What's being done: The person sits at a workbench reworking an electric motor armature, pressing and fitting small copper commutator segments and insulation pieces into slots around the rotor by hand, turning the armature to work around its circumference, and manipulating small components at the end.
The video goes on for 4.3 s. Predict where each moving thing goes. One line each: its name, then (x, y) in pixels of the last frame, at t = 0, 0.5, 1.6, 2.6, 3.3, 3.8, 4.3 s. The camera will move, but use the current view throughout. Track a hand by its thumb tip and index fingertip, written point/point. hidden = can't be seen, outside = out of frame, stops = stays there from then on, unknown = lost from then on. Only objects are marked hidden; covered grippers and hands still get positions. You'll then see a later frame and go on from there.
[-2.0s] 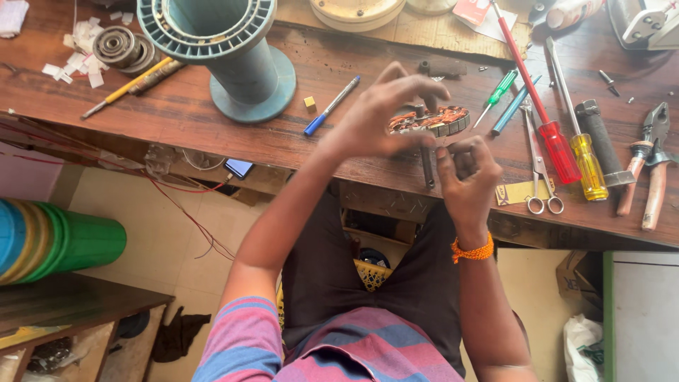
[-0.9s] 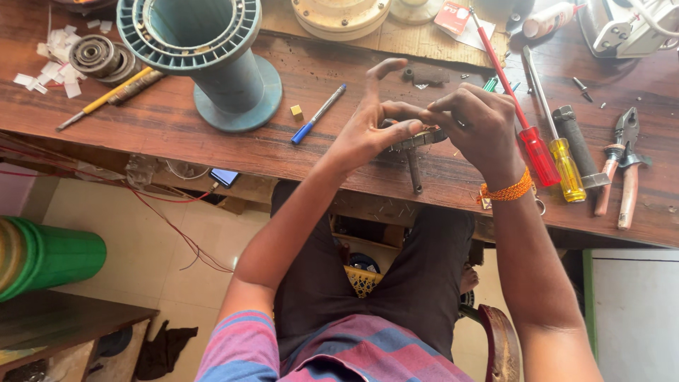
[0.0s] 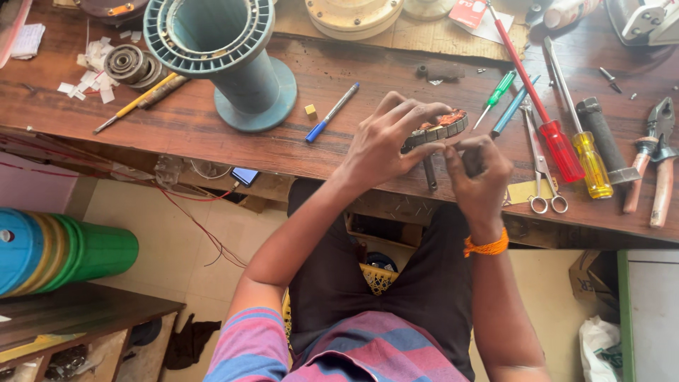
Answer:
left hand: (442, 151)/(445, 109) (439, 142)/(433, 122) (420, 125)/(431, 65) (443, 144)/(440, 123) (429, 133)/(430, 60) (446, 153)/(451, 112) (442, 144)/(436, 124)
right hand: (447, 149)/(456, 152) (458, 119)/(465, 112) (431, 151)/(437, 153) (451, 114)/(455, 109) (428, 151)/(440, 150) (451, 150)/(456, 148) (454, 121)/(458, 113)

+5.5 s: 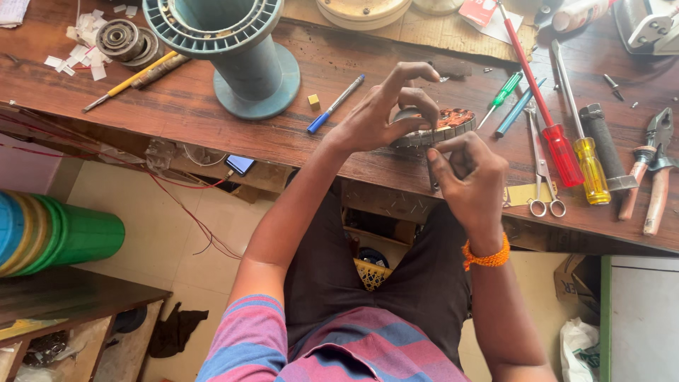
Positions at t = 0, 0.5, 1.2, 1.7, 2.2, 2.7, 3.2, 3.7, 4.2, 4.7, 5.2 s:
left hand: (429, 128)/(433, 74) (449, 148)/(452, 114) (447, 141)/(442, 122) (435, 130)/(425, 75) (433, 133)/(445, 97) (449, 145)/(445, 120) (438, 146)/(437, 122) (435, 126)/(429, 44) (426, 133)/(441, 95) (441, 143)/(439, 125) (445, 144)/(432, 116)
right hand: (432, 152)/(442, 152) (456, 146)/(463, 148) (461, 121)/(472, 119) (440, 110)/(455, 109) (437, 153)/(447, 158) (467, 145)/(474, 143) (454, 117)/(459, 110) (441, 109)/(454, 103) (427, 156)/(435, 159) (477, 142)/(484, 140) (449, 108)/(456, 103)

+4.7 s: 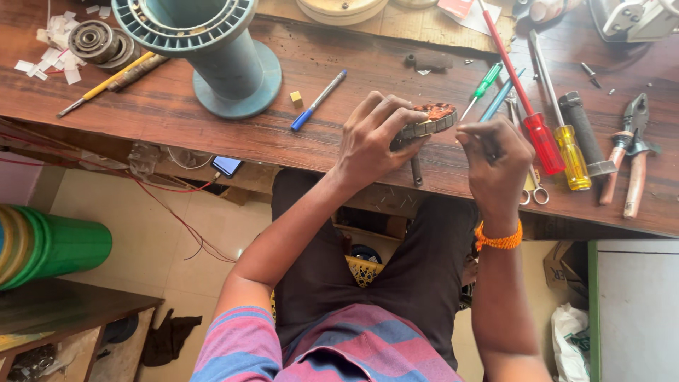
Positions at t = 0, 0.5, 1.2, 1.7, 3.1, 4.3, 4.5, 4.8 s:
small folded yellow paper strip: (296, 97) (296, 97) (296, 97) (296, 97) (296, 97) (382, 230) (392, 238) (407, 249)
left hand: (423, 135)/(420, 117) (427, 136)/(413, 108) (413, 121)/(416, 48) (407, 123)/(418, 63) (429, 140)/(424, 115) (359, 232)/(382, 225) (375, 258)/(400, 254) (402, 259)/(401, 236)
right hand: (459, 133)/(466, 131) (429, 99)/(436, 94) (415, 145)/(424, 148) (407, 155)/(418, 161) (462, 125)/(473, 124) (470, 233)/(478, 222) (431, 279)/(431, 252) (413, 280)/(414, 244)

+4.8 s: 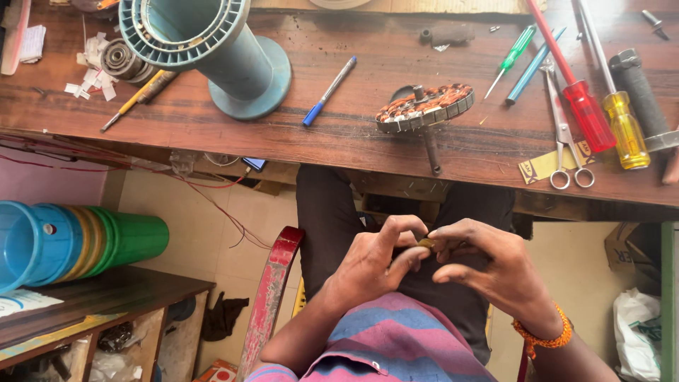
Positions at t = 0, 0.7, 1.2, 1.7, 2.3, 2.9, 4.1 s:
small folded yellow paper strip: (426, 243) (480, 169) (439, 122) (437, 118) (431, 118) (435, 117) (436, 117)
left hand: (422, 254)/(420, 230) (395, 198)/(395, 185) (390, 153)/(387, 134) (432, 127)/(426, 104) (421, 134)/(417, 109) (421, 133)/(419, 113) (428, 122)/(421, 109)
right hand: (433, 275)/(434, 238) (482, 177)/(501, 155) (436, 128)/(475, 64) (439, 125)/(451, 89) (443, 125)/(453, 104) (433, 125)/(453, 103) (447, 120)/(452, 115)

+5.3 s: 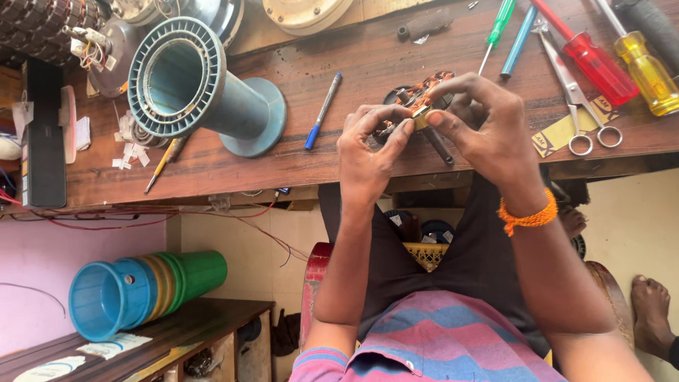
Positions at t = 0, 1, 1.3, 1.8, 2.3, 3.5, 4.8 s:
small folded yellow paper strip: (421, 119) (432, 113) (432, 112) (424, 119) (444, 110) (445, 183) (438, 119)
left hand: (412, 125)/(407, 112) (433, 124)/(413, 112) (427, 127)/(418, 92) (429, 128)/(426, 105) (443, 119)/(451, 103) (436, 190)/(441, 183) (423, 129)/(415, 108)
right hand: (428, 116)/(436, 97) (460, 107)/(455, 96) (468, 116)/(462, 116) (481, 126)/(462, 126) (507, 132)/(468, 130) (455, 176)/(460, 149) (447, 113)/(465, 114)

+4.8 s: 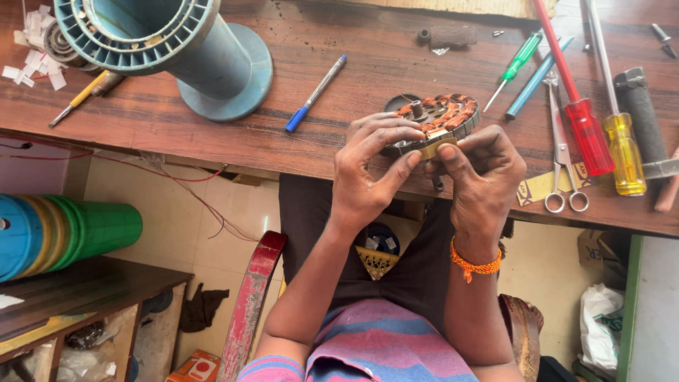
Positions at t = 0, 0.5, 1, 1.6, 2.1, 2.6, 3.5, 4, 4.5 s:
copper-wound motor armature with shaft: (433, 123) (432, 122) (432, 122) (431, 120) (430, 121) (424, 127) stops
small folded yellow paper strip: (436, 149) (435, 146) (440, 143) (446, 139) (447, 136) (435, 140) (419, 141) (420, 139) (425, 138)
steel scissors: (561, 153) (561, 153) (561, 153) (561, 153) (561, 153) (561, 153) (561, 153) (565, 165) (565, 176)
left hand: (421, 155)/(419, 132) (435, 158)/(424, 131) (435, 152)/(422, 131) (434, 149)/(422, 133) (436, 148)/(426, 134) (426, 146)/(414, 135) (424, 139)/(421, 120) (422, 140)/(419, 121) (428, 139)/(424, 120)
right hand: (446, 145)/(460, 150) (450, 142)/(458, 150) (454, 141)/(469, 146) (453, 138)/(468, 138) (463, 133)/(482, 115) (450, 141)/(455, 101) (561, 204)/(584, 197) (560, 209)/(581, 203) (576, 208)/(592, 193)

